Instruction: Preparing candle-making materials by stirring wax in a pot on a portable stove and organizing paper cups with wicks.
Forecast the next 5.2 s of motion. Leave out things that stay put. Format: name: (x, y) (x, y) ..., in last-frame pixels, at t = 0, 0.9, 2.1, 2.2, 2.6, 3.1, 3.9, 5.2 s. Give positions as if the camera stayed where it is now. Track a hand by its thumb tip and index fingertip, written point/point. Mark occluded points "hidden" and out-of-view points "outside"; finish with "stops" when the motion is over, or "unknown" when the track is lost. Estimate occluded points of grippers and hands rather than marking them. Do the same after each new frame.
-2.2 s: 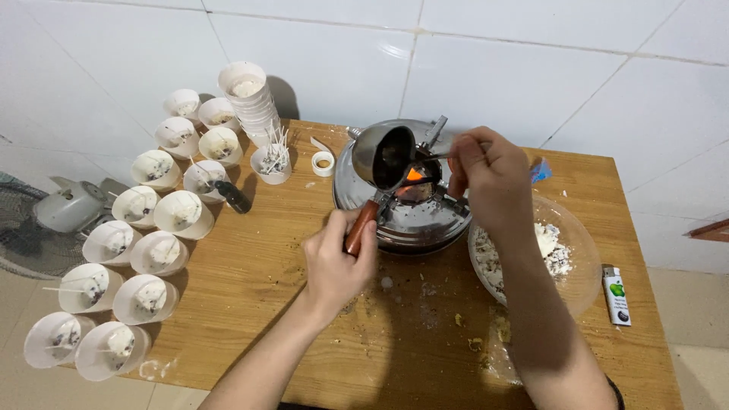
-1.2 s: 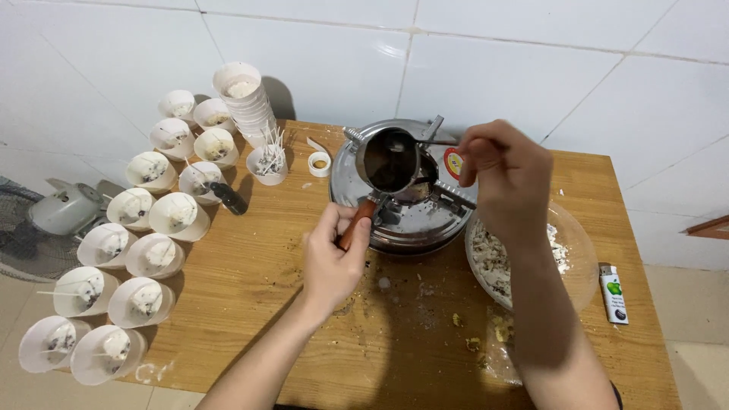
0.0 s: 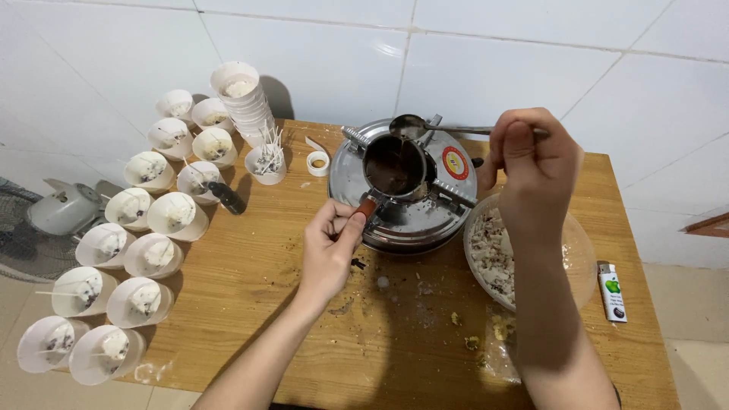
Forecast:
small steel pot with wooden handle: (394, 166) (386, 160) (316, 273) (325, 272) (339, 273) (340, 272) (321, 278) (310, 275)
metal spoon: (456, 129) (421, 149) (333, 264) (379, 232) (409, 196) (413, 196) (325, 266) (326, 294)
left hand: (359, 216)/(366, 221) (355, 219)/(358, 217) (282, 342)/(289, 340) (290, 341)/(298, 339) (310, 335)/(315, 338) (313, 336)/(317, 336) (300, 339)/(309, 343) (139, 244)/(122, 230)
right hand: (523, 119)/(495, 140) (491, 122)/(470, 141) (343, 286)/(353, 295) (401, 223)/(390, 217) (418, 201)/(396, 201) (424, 201)/(406, 195) (321, 278)/(318, 276) (438, 322)/(425, 275)

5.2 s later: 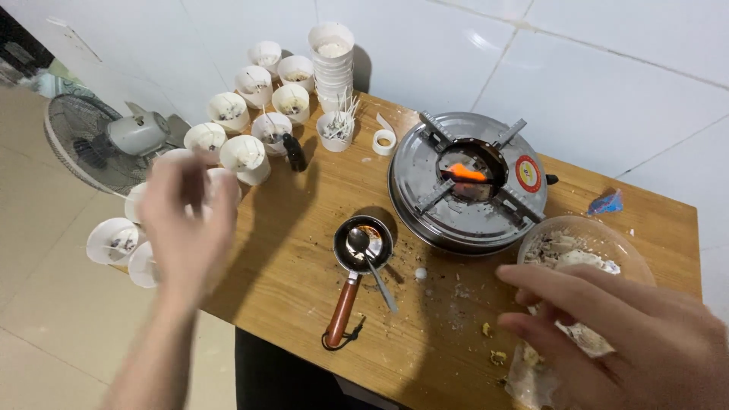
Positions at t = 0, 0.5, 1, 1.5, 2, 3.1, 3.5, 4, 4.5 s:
white cup with wick: (265, 57) (265, 57) (261, 53) (316, 107) (435, 224) (440, 316) (439, 324) (445, 325) (447, 323)
left hand: (228, 175)/(217, 158) (233, 55)/(230, 58) (235, 51)/(230, 54) unknown
right hand: (514, 326)/(514, 275) (665, 393)/(676, 382) unknown

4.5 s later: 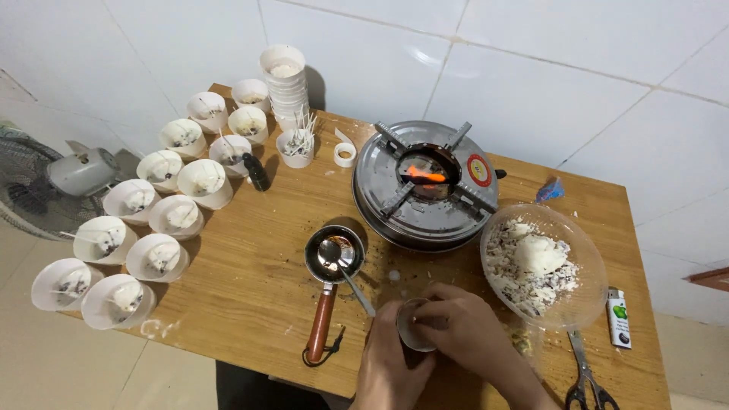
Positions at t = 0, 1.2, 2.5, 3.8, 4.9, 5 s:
white cup with wick: (417, 325) (417, 331) (418, 334) (432, 304) (425, 322) (425, 319)
left hand: (431, 357)/(401, 302) (433, 359)/(401, 305) (434, 364)/(408, 307) (324, 357)/(306, 345) (439, 347)/(407, 295) (438, 347)/(407, 294)
right hand: (419, 330)/(411, 323) (421, 336)/(414, 331) (419, 340)/(412, 333) (432, 314)/(426, 303) (429, 326)/(423, 319) (430, 326)/(424, 319)

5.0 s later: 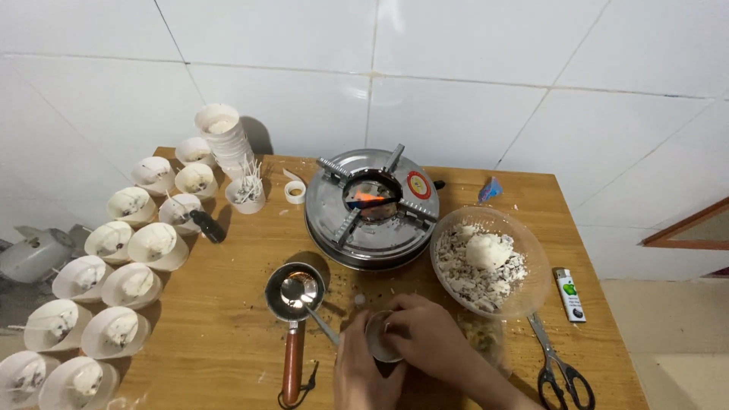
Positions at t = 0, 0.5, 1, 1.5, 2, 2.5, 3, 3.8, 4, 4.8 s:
small steel pot with wooden handle: (295, 292) (295, 292) (295, 292) (295, 292) (295, 292) (295, 292) (293, 296) (328, 288) (350, 289) (346, 292)
metal spoon: (312, 312) (312, 312) (312, 312) (312, 312) (312, 312) (312, 312) (312, 312) (342, 317) (362, 311) (384, 290)
white cup with wick: (384, 336) (387, 332) (389, 320) stops
left hand: (405, 360)/(366, 314) (402, 361)/(364, 318) (417, 373)/(366, 316) (300, 384)/(272, 372) (279, 384)/(267, 380) (252, 352)/(258, 374) (306, 355)/(288, 349) (316, 358)/(331, 348) (338, 360)/(349, 347) (331, 360)/(324, 337)
right hand: (390, 341)/(384, 336) (396, 327)/(391, 315) (504, 378)/(538, 282) (510, 293)/(487, 309) (463, 306)/(477, 232) (467, 290)/(464, 319) (380, 381)/(380, 301) (366, 376)/(369, 337) (374, 359)/(378, 353) (428, 314)/(415, 301)

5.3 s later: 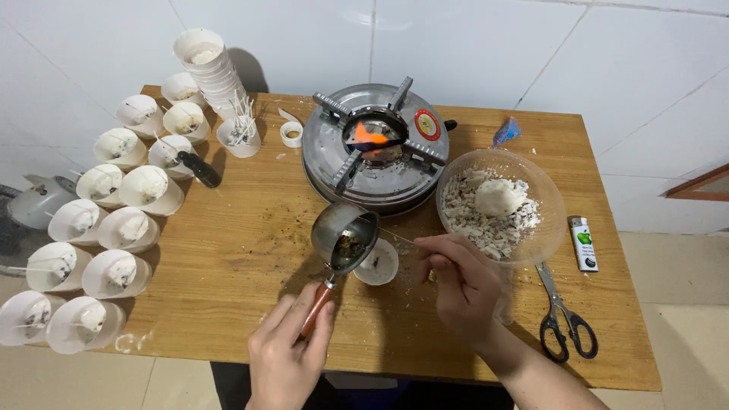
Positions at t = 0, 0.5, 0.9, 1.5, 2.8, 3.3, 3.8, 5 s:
small steel pot with wooden handle: (345, 238) (346, 238) (347, 237) (358, 240) (372, 239) (361, 238) (305, 252) (278, 236)
metal spoon: (390, 233) (392, 233) (394, 231) (404, 232) (422, 231) (425, 227) (327, 265) (294, 256)
left hand: (328, 309)/(318, 283) (327, 307)/(316, 283) (327, 306)/(318, 282) (331, 309)/(327, 284) (333, 302)/(332, 276) (334, 305)/(330, 280) (277, 316)/(287, 302) (273, 312)/(228, 302)
right hand: (430, 256)/(418, 245) (430, 259)/(418, 249) (435, 256)/(422, 246) (449, 233)/(428, 233) (485, 221)/(462, 227) (484, 221)/(460, 223) (416, 260)/(413, 213) (361, 313)/(386, 221)

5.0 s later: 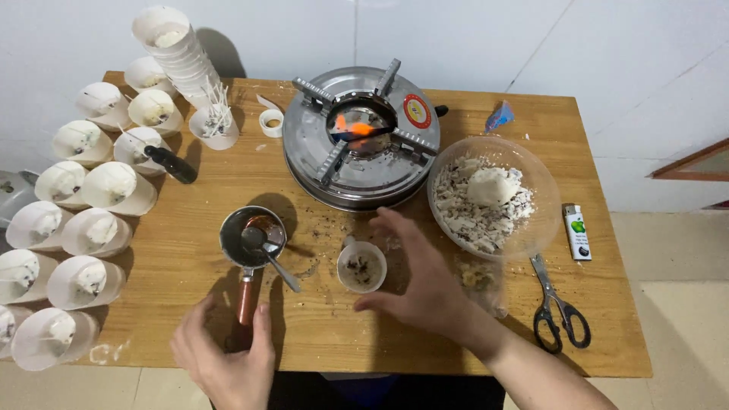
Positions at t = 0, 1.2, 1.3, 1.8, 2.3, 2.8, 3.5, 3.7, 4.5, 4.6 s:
dried yellow flower bud: (444, 287) (444, 287) (444, 287) (444, 287) (444, 287) (444, 287) (444, 287) (444, 287) (439, 338) (421, 334)
left hand: (264, 308)/(215, 300) (385, 289)/(339, 254) (386, 292)/(339, 254) (392, 288)/(344, 248) (375, 302)/(347, 256) (387, 298)/(348, 254) (394, 302)/(356, 260) (394, 307)/(362, 267) (436, 347)/(439, 332) (420, 342)/(419, 328)
right hand: (355, 310)/(380, 212) (502, 253)/(489, 221) (502, 252)/(488, 221) (474, 236)/(469, 217) (377, 321)/(370, 302) (429, 277)/(431, 288) (460, 262)/(455, 254) (455, 300)/(449, 273) (480, 336)/(470, 332) (526, 322)/(527, 305)

